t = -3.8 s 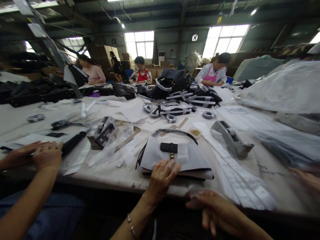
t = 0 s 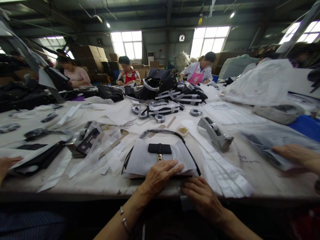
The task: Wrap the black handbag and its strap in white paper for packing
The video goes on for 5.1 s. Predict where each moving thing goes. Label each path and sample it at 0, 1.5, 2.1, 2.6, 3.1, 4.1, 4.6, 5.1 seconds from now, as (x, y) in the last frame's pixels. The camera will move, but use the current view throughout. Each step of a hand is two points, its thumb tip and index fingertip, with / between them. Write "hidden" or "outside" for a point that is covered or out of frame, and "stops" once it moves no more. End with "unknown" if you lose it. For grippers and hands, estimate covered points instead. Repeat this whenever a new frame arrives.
left hand: (172, 173)/(183, 167) (179, 175)/(180, 171) (179, 175)/(175, 175) (177, 174)/(178, 174) (183, 179)/(178, 177) (178, 172)/(181, 171) (182, 177)/(182, 173) (182, 176)/(181, 174)
right hand: (190, 193)/(181, 190) (176, 156)/(174, 151) (171, 149)/(175, 152) (186, 179)/(176, 164) (188, 175)/(183, 176) (180, 163)/(182, 164) (193, 143)/(194, 145) unknown

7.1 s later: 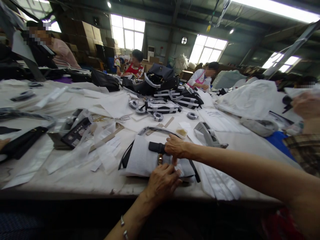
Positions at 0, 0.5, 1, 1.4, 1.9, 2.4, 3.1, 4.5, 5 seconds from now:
black handbag covered in white paper: (159, 157) (160, 157) (160, 158) (164, 156) (166, 158) (166, 157) (165, 158) (158, 157) (159, 157)
left hand: (180, 180)/(180, 174) (180, 181)/(180, 175) (166, 179)/(168, 175) (141, 168)/(147, 164) (139, 173)/(149, 165) (141, 180)/(147, 171) (143, 179)/(147, 170) (131, 180)/(141, 171) (135, 180)/(142, 170)
right hand: (171, 160)/(174, 155) (176, 153)/(172, 139) (162, 161)/(157, 155) (156, 168)/(152, 155) (154, 175)/(149, 163) (156, 170)/(151, 169) (153, 182)/(148, 166) (180, 137)/(179, 135) (210, 153)/(212, 155)

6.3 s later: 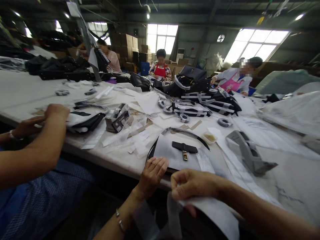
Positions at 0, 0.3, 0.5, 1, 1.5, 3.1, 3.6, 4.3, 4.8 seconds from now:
black handbag covered in white paper: (184, 157) (184, 157) (183, 155) (183, 154) (182, 154) (183, 154) (180, 147) (183, 148) (189, 150)
translucent white paper strip: (174, 207) (174, 166) (169, 157) (169, 155) (169, 153) (149, 156) (146, 158) (153, 158) (168, 156)
left hand: (164, 170)/(169, 163) (162, 169)/(168, 161) (162, 169)/(169, 163) (163, 169)/(170, 163) (163, 169)/(170, 163) (146, 164)/(149, 155) (144, 164)/(146, 153) (150, 162)/(152, 153) (161, 165)/(170, 155)
right hand: (173, 199)/(177, 196) (173, 143)/(176, 144) (171, 137)/(173, 138) (178, 124)/(180, 124) (171, 132)/(168, 128) (164, 136)/(157, 132) unknown

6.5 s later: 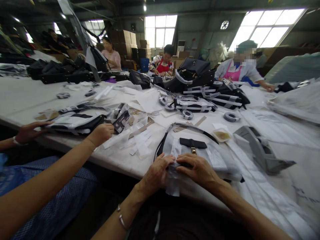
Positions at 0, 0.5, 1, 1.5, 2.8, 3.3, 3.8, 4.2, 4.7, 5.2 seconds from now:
translucent white paper strip: (174, 165) (174, 164) (173, 166) (174, 162) (175, 153) (175, 153) (174, 151) (176, 153) stops
left hand: (165, 168)/(176, 161) (172, 164)/(177, 161) (172, 162)/(176, 158) (171, 168)/(178, 166) (172, 161)/(172, 164) (171, 158)/(172, 160) (178, 171)/(180, 162) (175, 170)/(180, 162) (173, 168)/(179, 161) (172, 170)/(180, 161)
right hand: (178, 168)/(175, 162) (178, 166)/(176, 163) (177, 158)/(178, 162) (176, 190)/(170, 185) (175, 158)/(176, 162) (176, 158)/(176, 160) (178, 156)/(175, 153) (272, 145)/(267, 144) (278, 149)/(279, 153) (297, 175)/(299, 183)

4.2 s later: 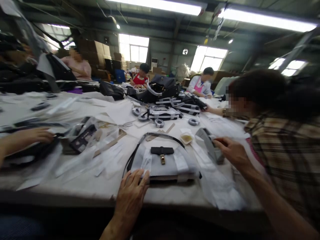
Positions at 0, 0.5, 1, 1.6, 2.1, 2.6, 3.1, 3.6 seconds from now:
black handbag covered in white paper: (162, 160) (162, 160) (163, 160) (163, 164) (162, 162) (162, 163) (161, 162) (164, 178)
translucent white paper strip: (146, 163) (147, 161) (148, 161) (144, 163) (142, 163) (144, 162) (146, 161) (143, 185)
left hand: (146, 181)/(150, 171) (143, 180)/(150, 170) (143, 181)/(150, 170) (144, 184)/(152, 172) (146, 184)/(151, 171) (144, 184)/(151, 172) (145, 182)/(151, 172) (139, 163)/(142, 157)
right hand: (214, 142)/(213, 141) (221, 144)/(222, 147) (233, 161)/(235, 166) (151, 174)/(153, 173) (147, 172)/(147, 169) (147, 159)/(143, 147) (145, 168)/(144, 147) (144, 183)/(144, 158)

